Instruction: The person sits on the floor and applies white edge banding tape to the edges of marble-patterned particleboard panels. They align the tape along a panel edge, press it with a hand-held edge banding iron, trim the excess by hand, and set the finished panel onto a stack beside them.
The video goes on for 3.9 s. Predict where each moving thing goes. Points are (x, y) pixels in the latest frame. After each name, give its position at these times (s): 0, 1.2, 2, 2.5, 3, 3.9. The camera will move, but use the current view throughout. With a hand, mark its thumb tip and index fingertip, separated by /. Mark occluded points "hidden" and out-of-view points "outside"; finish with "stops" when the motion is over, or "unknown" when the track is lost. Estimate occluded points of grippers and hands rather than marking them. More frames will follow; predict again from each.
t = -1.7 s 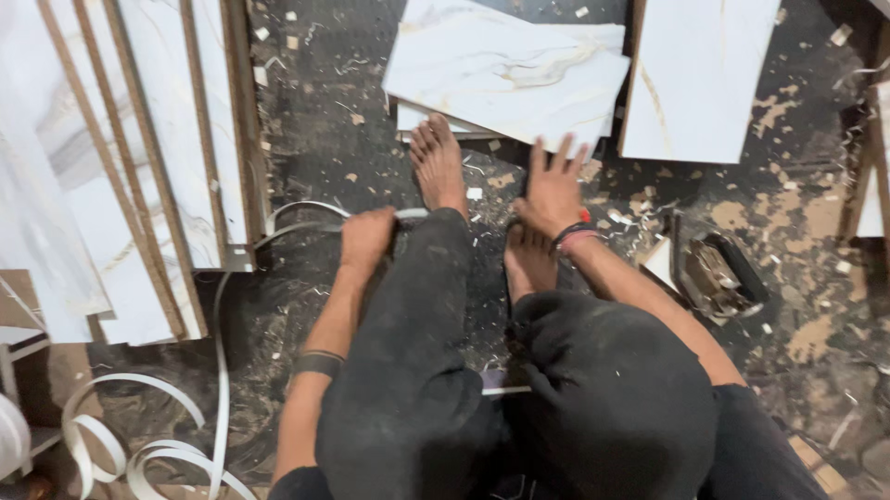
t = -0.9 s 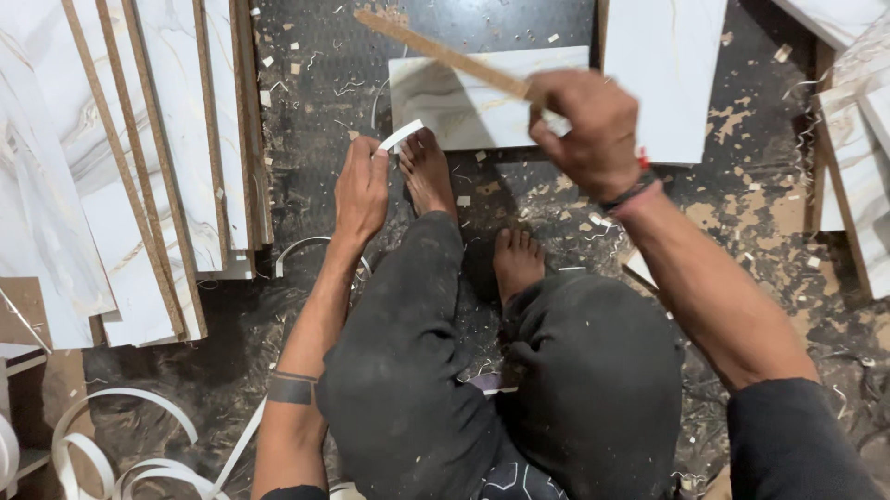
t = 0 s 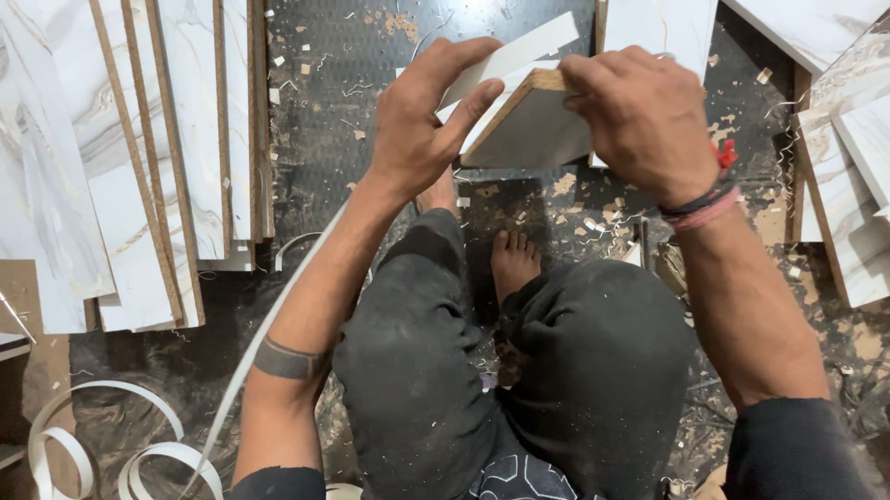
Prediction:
marble-patterned particleboard panel: (526, 122) (558, 120) (587, 122) (600, 120) (596, 125) (556, 130)
white edge banding tape: (271, 317) (556, 82) (641, 76) (647, 84) (646, 85) (239, 404)
metal iron with black handle: (670, 261) (670, 261) (670, 261) (681, 272) (696, 247) (683, 76)
left hand: (498, 86)/(496, 49) (524, 93)/(522, 77) (606, 90)/(612, 80) (606, 98)/(604, 90) (604, 100)/(600, 91) (546, 98)/(546, 90)
right hand: (572, 98)/(572, 79) (662, 85)/(671, 61) (658, 91)/(668, 59) (691, 253)/(709, 261) (725, 198)/(717, 226) outside/(719, 13)

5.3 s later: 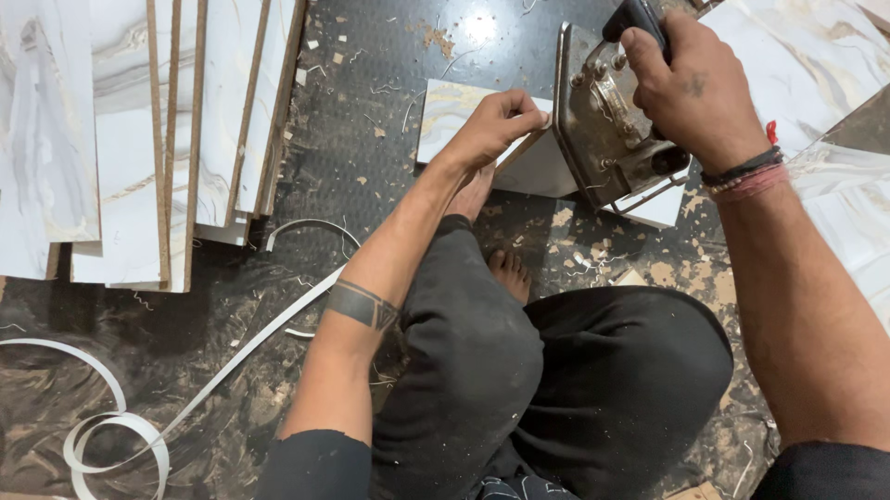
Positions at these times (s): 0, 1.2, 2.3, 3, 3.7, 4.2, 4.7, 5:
marble-patterned particleboard panel: (535, 164) (545, 168) (585, 159) (617, 159) (568, 165) (582, 150) (588, 159) (601, 167)
white edge banding tape: (250, 347) (288, 341) (305, 339) (625, 131) (294, 337) (308, 305) (298, 333) (281, 350)
metal iron with black handle: (615, 118) (649, 118) (733, 133) (667, 315) (675, 317) stops
left hand: (545, 116)/(535, 125) (544, 135)/(551, 117) (551, 139)/(565, 121) (567, 131)/(567, 123) (546, 138)/(550, 117) (552, 136)/(553, 112) (553, 140)/(554, 115) (535, 153)/(541, 132)
right hand: (633, 36)/(650, 54) (633, 45)/(653, 56) (736, 66)/(756, 79) (668, 297)/(666, 299) (542, 53)/(559, 58) (636, 93)/(627, 120) (649, 128)/(640, 83) (501, 161)/(506, 63)

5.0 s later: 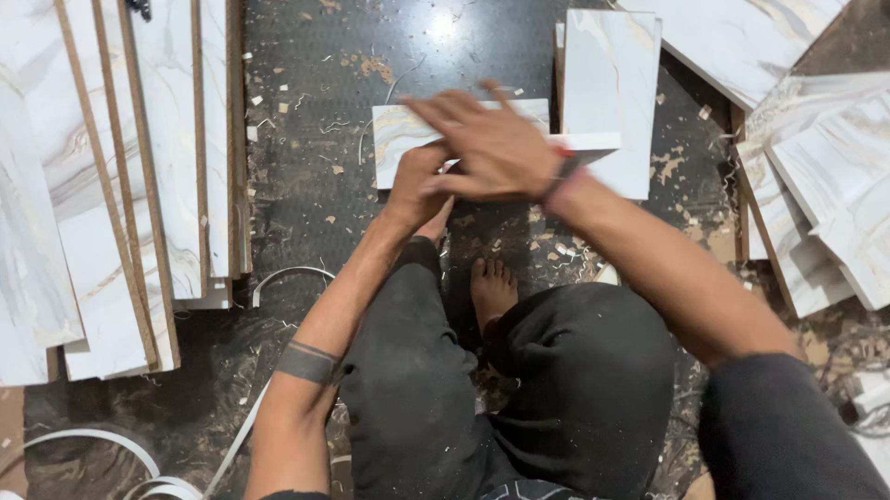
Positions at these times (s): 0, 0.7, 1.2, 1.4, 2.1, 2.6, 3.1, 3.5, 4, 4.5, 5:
marble-patterned particleboard panel: (535, 169) (528, 164) (535, 170) (536, 171) (535, 173) (524, 172) (536, 166) (532, 167) (519, 164) (554, 187) (516, 206)
white edge banding tape: (250, 419) (263, 409) (546, 140) (546, 143) (542, 146) (523, 147) (568, 153) (533, 143) (510, 137) (286, 282) (281, 287)
left hand: (468, 170)/(469, 148) (478, 152)/(476, 126) (477, 157)/(477, 131) (479, 158)/(477, 134) (479, 160)/(476, 136) (477, 159)/(477, 135) (467, 166)/(464, 150) (477, 156)/(477, 133) (475, 164)/(477, 135) (470, 179)/(458, 169) (431, 198)/(431, 190)
right hand: (420, 194)/(407, 96) (620, 112)/(616, 37) (644, 140)/(632, 153) (635, 138)/(636, 152) (623, 130)/(620, 143) (555, 99)/(565, 86) (388, 119)/(404, 80) (569, 106)/(564, 119) (529, 167)/(542, 114) (631, 186)/(643, 161) (590, 216)/(598, 190)

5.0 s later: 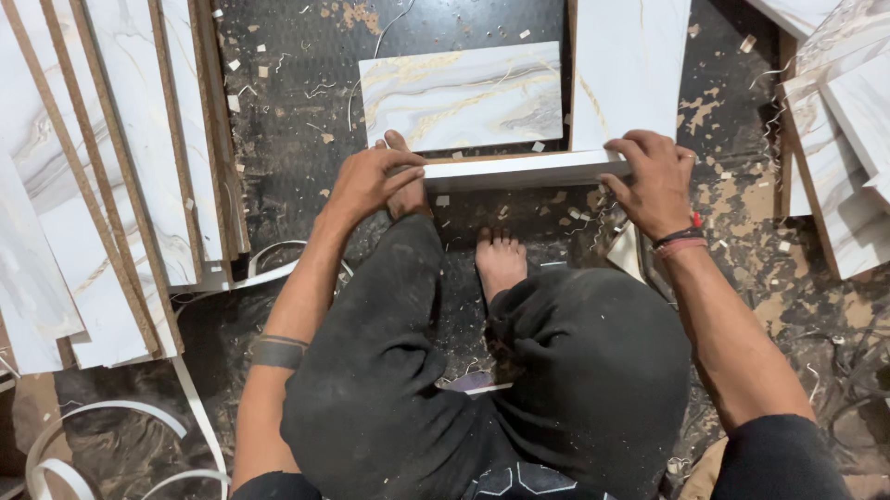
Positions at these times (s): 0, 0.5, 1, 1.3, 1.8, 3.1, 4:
marble-patterned particleboard panel: (517, 175) (492, 179) (529, 178) (552, 174) (553, 174) (528, 177) (501, 180)
white edge banding tape: (264, 278) (266, 263) (313, 261) (322, 258) (327, 258) (320, 253) (320, 255)
metal iron with black handle: (654, 267) (654, 267) (654, 267) (654, 267) (680, 256) (607, 152) (546, 163)
left hand: (421, 172)/(421, 162) (401, 166)/(402, 156) (492, 178)/(501, 166) (494, 175)/(499, 165) (495, 173)/(497, 162) (487, 173)/(483, 164) (482, 172)/(471, 165)
right hand: (603, 181)/(613, 151) (562, 175)/(567, 159) (564, 176)/(570, 159) (672, 182)/(699, 160) (700, 227)/(698, 236) (618, 114)/(629, 113) (545, 128)/(564, 129)

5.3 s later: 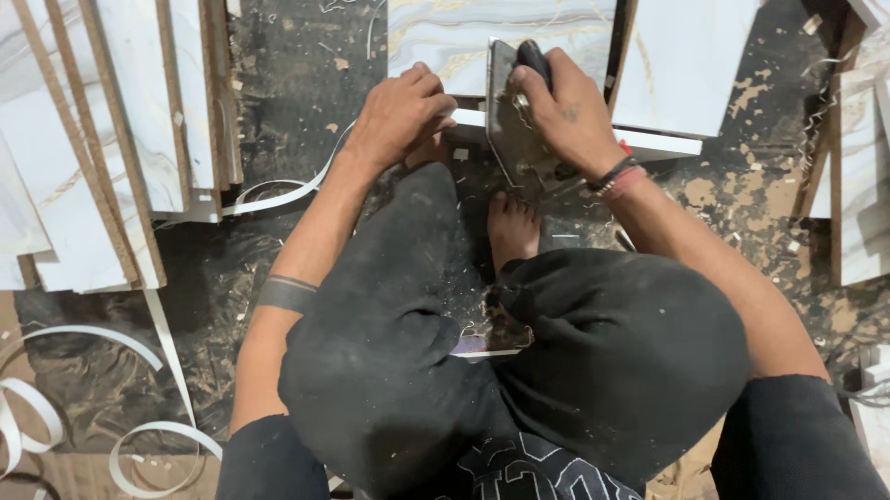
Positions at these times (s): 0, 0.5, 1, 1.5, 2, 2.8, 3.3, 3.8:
marble-patterned particleboard panel: (480, 128) (597, 150) (616, 153) (614, 154) (617, 154) (528, 138) (563, 143) (602, 147)
white edge banding tape: (289, 197) (280, 188) (288, 180) (286, 173) (292, 166) (307, 162) (311, 162) (302, 162)
metal iron with black handle: (526, 118) (477, 119) (462, 123) (468, 124) (485, 123) (592, 138) (711, 156) (484, 117)
left hand: (452, 124)/(446, 112) (430, 112)/(419, 105) (445, 115)/(431, 110) (441, 115)/(443, 106) (433, 128)/(448, 109) (445, 130)/(448, 107) stops
right hand: (521, 71)/(541, 81) (474, 67)/(489, 76) (472, 71)/(489, 76) (471, 75)/(481, 85) (477, 77)/(488, 89) (604, 98)/(603, 108) (747, 106)/(735, 119) (462, 64)/(479, 67)

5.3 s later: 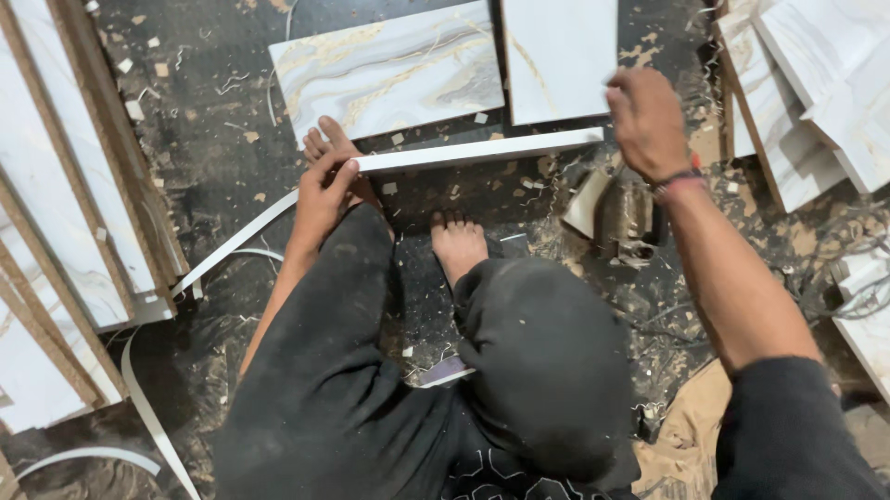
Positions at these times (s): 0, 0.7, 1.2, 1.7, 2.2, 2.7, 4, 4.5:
marble-patterned particleboard panel: (476, 157) (478, 153) (449, 154) (481, 151) (477, 153) (462, 158) (467, 134) (459, 135)
white edge banding tape: (239, 237) (230, 242) (240, 226) (239, 225) (244, 224) (242, 231) (478, 117) (462, 103)
left hand: (355, 163)/(358, 158) (357, 160)/(358, 154) (426, 164)/(430, 109) (390, 177)/(372, 142) (390, 175)/(375, 148) (394, 173)/(374, 150) (424, 141)/(429, 122) (385, 127)/(381, 109)
right hand: (612, 93)/(611, 91) (390, 97)/(388, 62) (446, 143)/(447, 113) (369, 120)/(400, 137) (541, 85)/(549, 109) (484, 174)/(482, 124) (493, 142)/(496, 124) (604, 154)/(630, 122)

